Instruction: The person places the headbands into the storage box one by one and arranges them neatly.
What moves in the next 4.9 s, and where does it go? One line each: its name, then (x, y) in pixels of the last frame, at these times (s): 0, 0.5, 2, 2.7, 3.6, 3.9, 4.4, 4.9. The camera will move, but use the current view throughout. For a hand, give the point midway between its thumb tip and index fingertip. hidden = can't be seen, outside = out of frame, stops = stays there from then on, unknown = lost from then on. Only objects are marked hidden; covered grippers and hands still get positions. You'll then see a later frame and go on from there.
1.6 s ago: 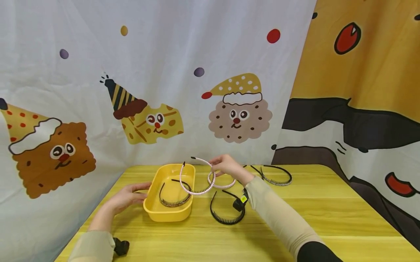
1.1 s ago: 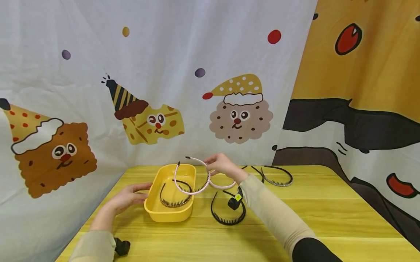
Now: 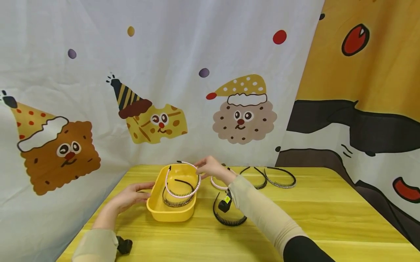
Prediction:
pink toothed headband: (183, 180) (179, 184) (179, 192) stops
right hand: (195, 170) (191, 173) (190, 172) (211, 173) (243, 194) (244, 200) (244, 202) (243, 204)

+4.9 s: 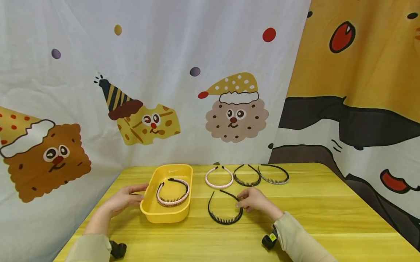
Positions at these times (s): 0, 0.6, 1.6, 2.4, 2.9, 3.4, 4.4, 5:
black toothed headband: (225, 207) (227, 209) (228, 210) (230, 207) (231, 199) (230, 193) (227, 187) (221, 186)
right hand: (238, 203) (239, 205) (240, 201) (242, 196) (244, 189) (244, 183) (240, 177) (235, 176)

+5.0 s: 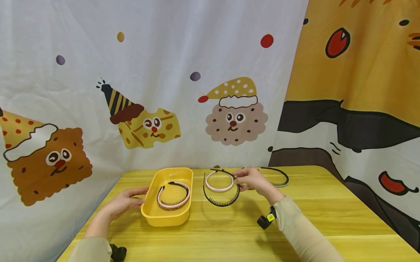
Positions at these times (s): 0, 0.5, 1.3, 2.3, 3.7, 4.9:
black toothed headband: (221, 188) (214, 188) (200, 184) (184, 180) (174, 185) (175, 194)
right hand: (235, 179) (227, 178) (212, 174) (197, 171) (185, 176) (183, 178)

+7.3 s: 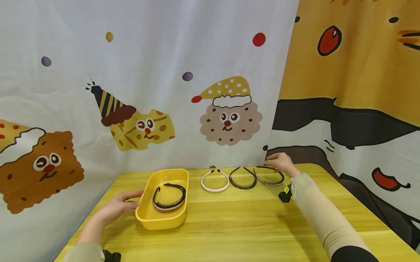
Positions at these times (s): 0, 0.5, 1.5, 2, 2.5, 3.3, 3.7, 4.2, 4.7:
right hand: (268, 161) (281, 166) (281, 175) (282, 180) (284, 179) (289, 174) (287, 172) (283, 172) (279, 171)

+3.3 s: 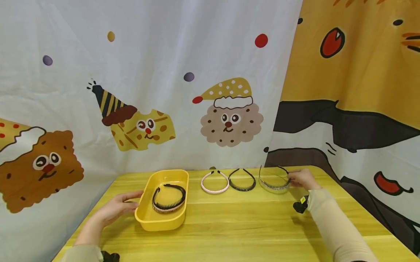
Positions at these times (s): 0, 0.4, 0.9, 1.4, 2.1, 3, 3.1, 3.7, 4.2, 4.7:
silver-studded headband: (274, 178) (272, 174) (268, 176) (264, 174) (258, 173) (247, 175) (246, 175) (240, 174) (232, 175) (224, 176)
right hand: (290, 176) (288, 174) (283, 174) (280, 173) (273, 171) (263, 170) (261, 170) (255, 169) (246, 170) (240, 171)

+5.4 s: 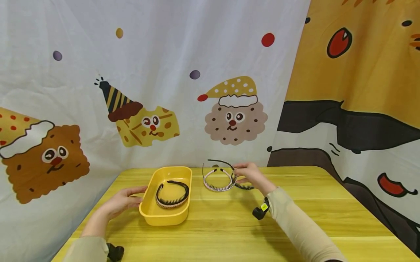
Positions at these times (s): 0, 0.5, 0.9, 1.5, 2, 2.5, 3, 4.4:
silver-studded headband: (219, 175) (212, 174) (205, 175) (198, 175) (193, 174) (184, 176) (177, 176) (172, 183)
right hand: (234, 170) (227, 168) (220, 168) (213, 168) (208, 168) (199, 169) (192, 169) (185, 176)

